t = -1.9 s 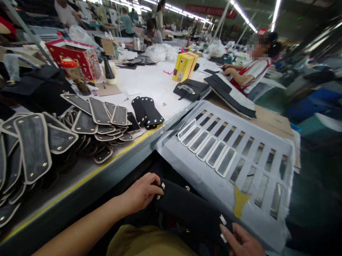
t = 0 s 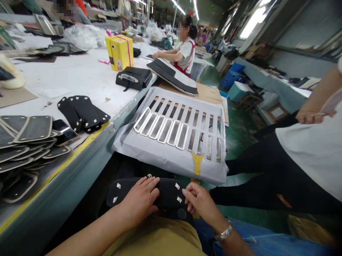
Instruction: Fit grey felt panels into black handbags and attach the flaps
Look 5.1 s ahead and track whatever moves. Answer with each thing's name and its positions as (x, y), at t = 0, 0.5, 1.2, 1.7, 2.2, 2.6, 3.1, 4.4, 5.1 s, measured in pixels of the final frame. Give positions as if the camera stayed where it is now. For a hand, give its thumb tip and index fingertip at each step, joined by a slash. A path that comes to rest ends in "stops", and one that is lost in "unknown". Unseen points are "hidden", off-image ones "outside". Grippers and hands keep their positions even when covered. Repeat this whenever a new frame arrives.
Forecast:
black handbag with silver-tabbed panel: (149, 198) (149, 193) (151, 191) (150, 190) (149, 190) (150, 193) stops
left hand: (155, 208)/(157, 197) (173, 209)/(174, 196) (172, 203)/(180, 187) (171, 204)/(181, 187) (173, 203)/(180, 184) (174, 203)/(181, 185) (174, 206)/(181, 187) (173, 202)/(181, 189) (173, 201)/(180, 188)
right hand: (182, 190)/(186, 195) (184, 189)/(185, 197) (183, 189)/(186, 197) (183, 188)/(186, 197) (181, 188)/(185, 196) (191, 187)/(190, 193) (184, 194)/(187, 197) (186, 187)/(187, 191) (184, 187)/(182, 183)

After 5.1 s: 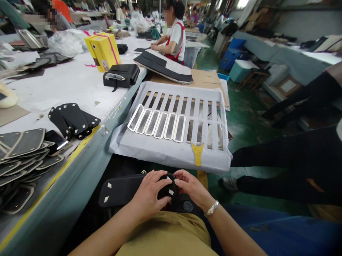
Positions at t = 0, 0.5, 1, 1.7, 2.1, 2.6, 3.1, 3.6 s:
black handbag with silver-tabbed panel: (141, 191) (141, 194) (139, 196) (126, 201) (121, 201) (122, 195) stops
left hand: (166, 197)/(172, 183) (167, 201)/(174, 188) (168, 201)/(169, 195) (81, 204)/(85, 201) (84, 193)/(88, 202) (94, 196)/(90, 205) (93, 193)/(99, 180) (94, 190)/(103, 183)
right hand: (175, 182)/(175, 177) (175, 188)/(175, 182) (177, 186)/(175, 176) (139, 202)/(138, 188) (120, 202)/(110, 189) (119, 203)/(104, 190) (118, 209)/(102, 190) (117, 209)/(98, 191)

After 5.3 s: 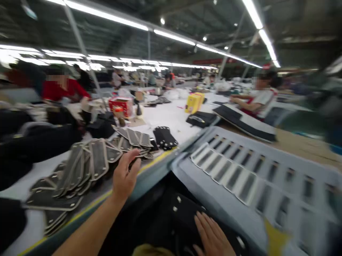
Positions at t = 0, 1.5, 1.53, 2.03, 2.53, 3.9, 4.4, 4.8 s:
black handbag with silver-tabbed panel: (200, 228) (207, 234) (207, 234) (206, 236) (205, 236) hidden hidden (172, 209)
left hand: (140, 161)/(139, 149) (190, 239)/(200, 233) (191, 238)/(200, 230) (201, 214)/(197, 212) (183, 207)/(187, 198) unknown
right hand: (201, 244)/(193, 222) outside/(231, 254) outside/(232, 252) (215, 223)/(217, 229) (248, 255)/(239, 237) unknown

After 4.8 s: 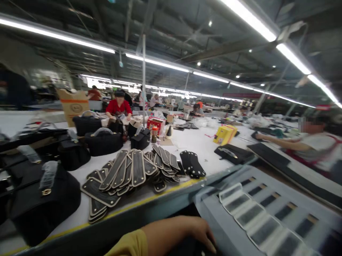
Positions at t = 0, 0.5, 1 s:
black handbag with silver-tabbed panel: (198, 245) outside outside
left hand: (214, 253)/(212, 247) outside outside

